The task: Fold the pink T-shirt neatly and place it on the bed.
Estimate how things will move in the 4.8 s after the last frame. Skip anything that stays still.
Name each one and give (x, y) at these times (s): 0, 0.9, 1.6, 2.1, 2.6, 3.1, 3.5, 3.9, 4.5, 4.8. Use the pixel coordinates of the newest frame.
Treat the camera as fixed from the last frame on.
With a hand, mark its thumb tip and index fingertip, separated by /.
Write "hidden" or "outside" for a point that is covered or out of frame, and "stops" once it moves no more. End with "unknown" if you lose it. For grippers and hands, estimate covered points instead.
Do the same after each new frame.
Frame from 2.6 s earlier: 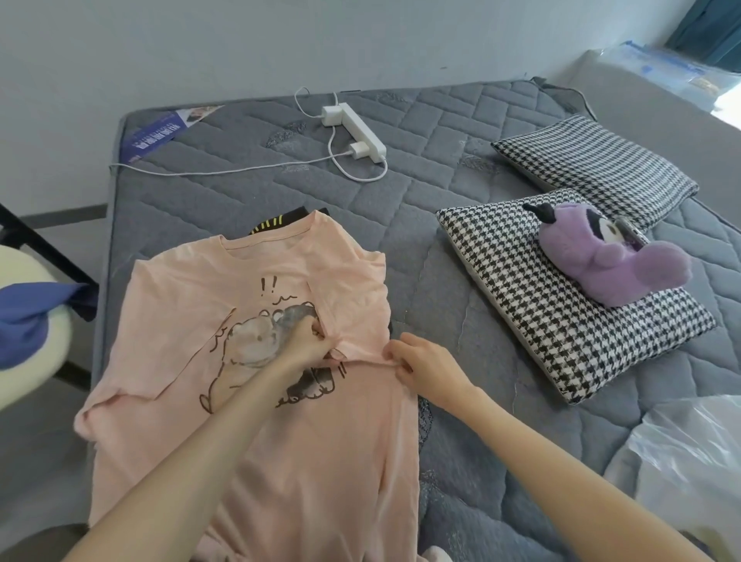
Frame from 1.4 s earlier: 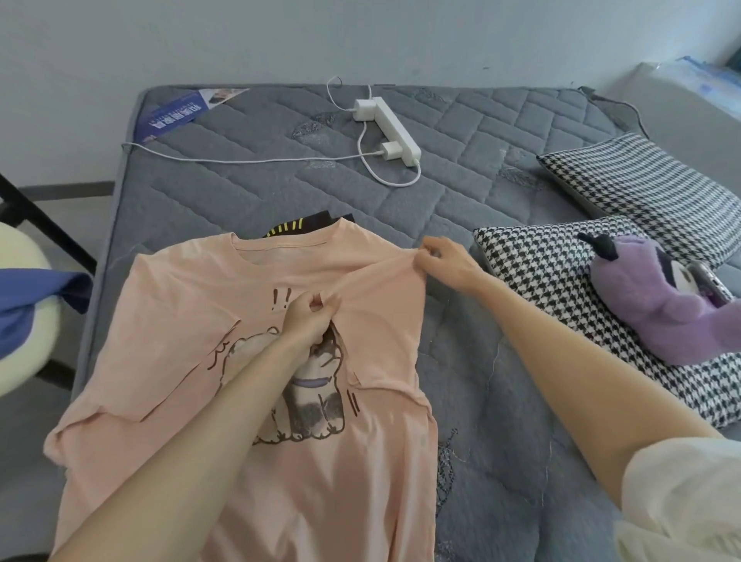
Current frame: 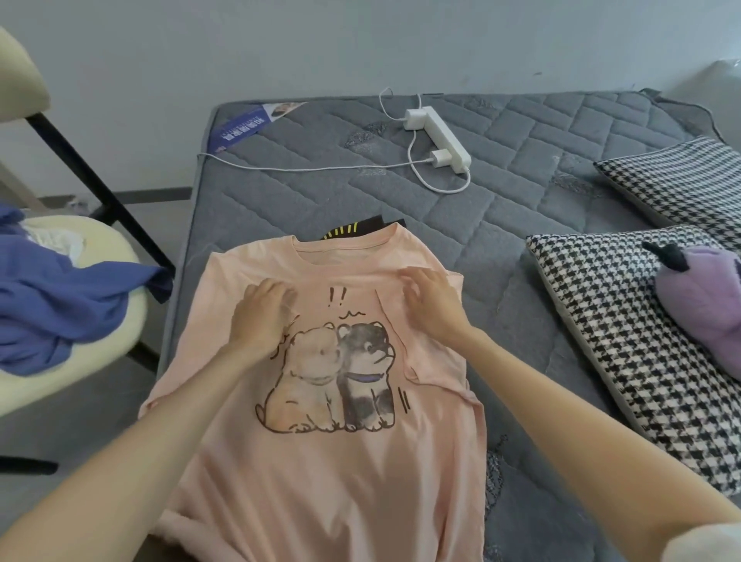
pink T-shirt: (330, 400) (327, 390) (328, 383) (327, 385) (325, 397) (325, 376) (330, 367) (322, 433) (328, 486) (330, 499)
left hand: (278, 306)/(290, 284) (278, 276)/(277, 280) (283, 300)/(264, 236) (277, 291)/(254, 261) (252, 277)/(235, 280) (225, 224)/(231, 224) (224, 218)/(239, 212) (218, 284)/(223, 281) (206, 464)/(254, 426) (240, 527)/(252, 486)
right hand: (408, 284)/(400, 270) (377, 281)/(370, 277) (383, 295)/(413, 224) (385, 292)/(413, 263) (406, 296)/(411, 288) (433, 228)/(428, 233) (443, 220)/(439, 224) (433, 294)/(439, 298) (435, 482)/(426, 461) (405, 540)/(387, 488)

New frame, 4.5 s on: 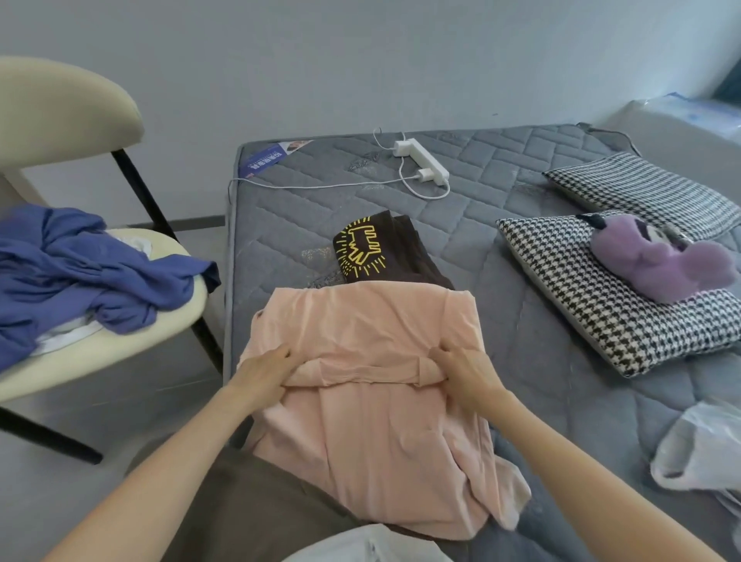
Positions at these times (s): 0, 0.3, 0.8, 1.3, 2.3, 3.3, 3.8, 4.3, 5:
pink T-shirt: (370, 388) (373, 394) (363, 388) (361, 376) (364, 369) (365, 377) (368, 385) (370, 380) (373, 367)
left hand: (278, 380)/(310, 355) (311, 414)/(313, 394) (273, 314)/(276, 309) (281, 282)/(278, 303) (381, 295)/(386, 271) (409, 360)/(406, 300) (392, 361)/(385, 304) (335, 309)/(320, 274) (322, 311)/(298, 299)
right hand: (449, 375)/(441, 364) (431, 414)/(414, 388) (372, 324)/(362, 318) (338, 287)/(338, 285) (441, 277)/(444, 277) (476, 285)/(478, 318) (472, 332)/(478, 346) (428, 312)/(437, 281) (435, 294)/(457, 285)

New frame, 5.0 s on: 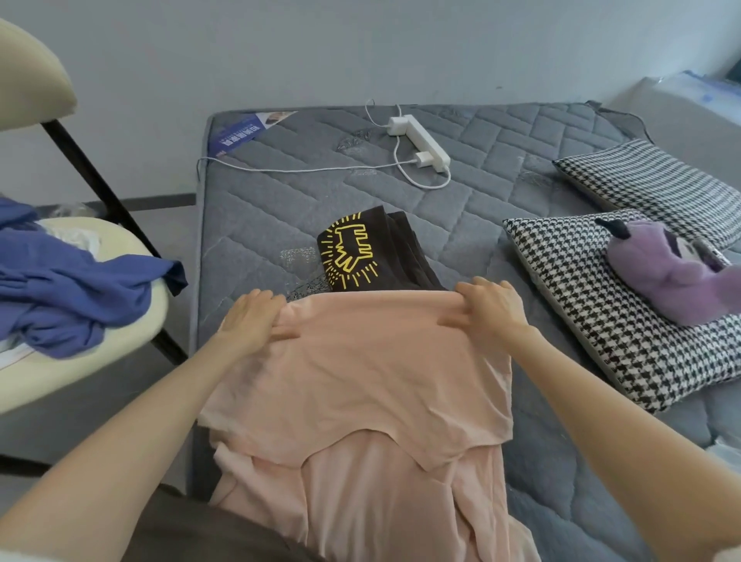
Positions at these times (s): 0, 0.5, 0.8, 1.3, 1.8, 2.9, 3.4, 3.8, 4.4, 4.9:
pink T-shirt: (361, 400) (325, 340) (249, 223) (211, 378) (345, 471) (364, 360) (366, 407) (364, 413) (361, 419) (356, 417)
left hand: (302, 330)/(274, 316) (187, 216)/(133, 213) outside unknown
right hand: (435, 315)/(460, 305) (438, 191)/(485, 207) (444, 12)/(522, 21) (527, 26)/(684, 51) (601, 149)/(713, 201) (508, 241)/(494, 234) (516, 341)/(505, 334) (507, 421)/(495, 414) (521, 448)/(502, 431) (497, 475)/(485, 432)

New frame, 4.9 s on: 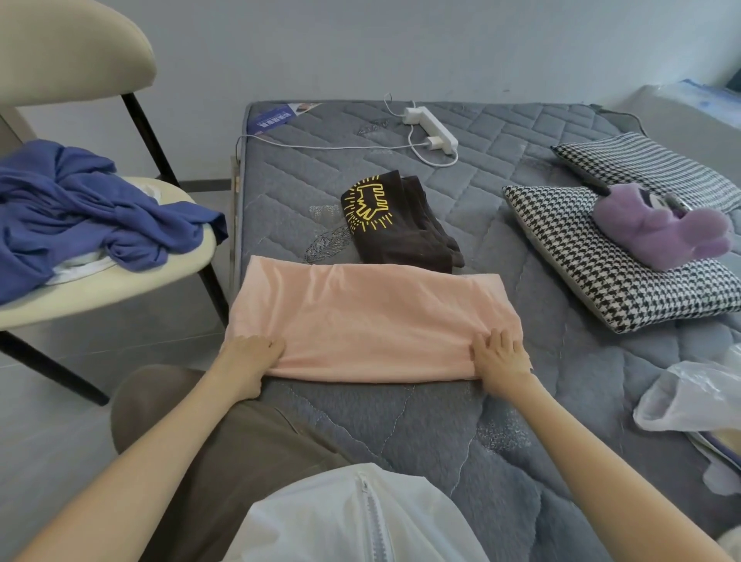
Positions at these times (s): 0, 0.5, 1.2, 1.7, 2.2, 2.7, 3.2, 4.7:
left hand: (260, 372)/(275, 350) (275, 299)/(275, 285) (248, 256)/(245, 264) (260, 257)/(252, 244) (392, 301)/(387, 269) (392, 301)/(383, 270) (389, 302)/(381, 272) (302, 294)/(285, 274)
right hand: (489, 374)/(480, 343) (381, 306)/(373, 280) (347, 294)/(347, 271) (397, 287)/(398, 264) (498, 277)/(498, 279) (519, 281)/(513, 287) (514, 303)/(512, 323) (473, 309)/(485, 291)

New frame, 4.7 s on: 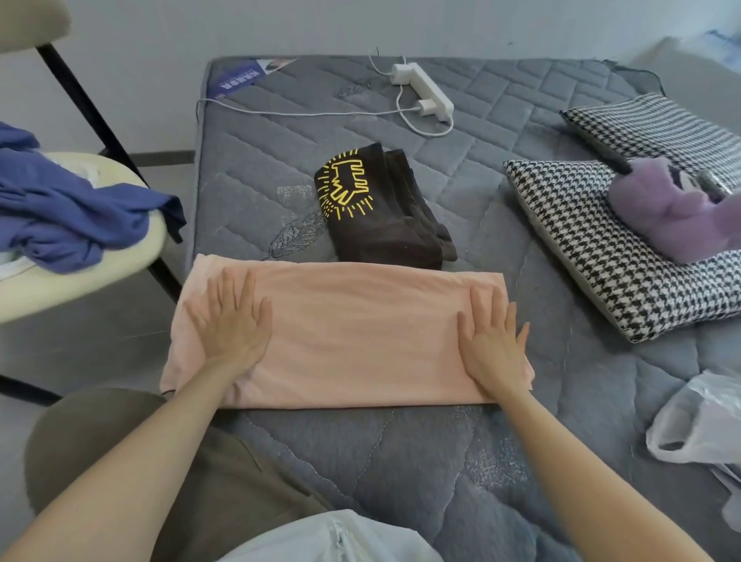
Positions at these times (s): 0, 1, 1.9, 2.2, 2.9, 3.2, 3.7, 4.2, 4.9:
pink T-shirt: (353, 336) (336, 344) (345, 336) (348, 336) (361, 316) (384, 291) (341, 257) (171, 171) (205, 175)
left hand: (264, 298)/(244, 273) (200, 330)/(181, 347) (264, 349)/(263, 366) (260, 369)/(274, 384) (261, 320)/(274, 317) (282, 251)/(272, 255) (207, 172)/(199, 132) outside (89, 147)/(111, 132)
right hand: (465, 314)/(480, 290) (255, 287)/(279, 265) (298, 260)/(306, 260) (299, 264)/(320, 265) (307, 203)/(312, 220) (375, 166)/(379, 123) (354, 122)/(355, 65) (204, 31)/outside (288, 160)/(288, 123)

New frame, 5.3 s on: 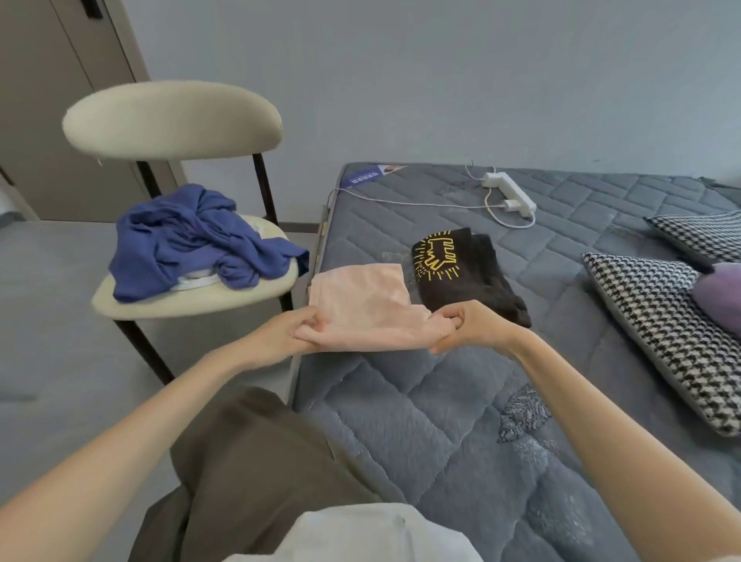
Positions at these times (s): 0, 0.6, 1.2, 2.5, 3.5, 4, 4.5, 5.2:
pink T-shirt: (368, 311) (363, 331) (362, 300) (360, 314) (362, 317) (369, 296) (462, 252) (469, 270)
left hand: (323, 347)/(324, 336) (319, 343)/(315, 342) (307, 285)/(309, 290) (345, 302)/(341, 280) (318, 299)/(307, 306) (324, 264)/(320, 279) (455, 199)/(458, 202) (448, 266)/(430, 269)
right hand: (432, 354)/(424, 330) (420, 351)/(416, 339) (411, 260)/(410, 266) (359, 299)/(361, 279) (395, 285)/(415, 288) (403, 264)/(410, 274) (488, 270)/(496, 277) (498, 284)/(503, 294)

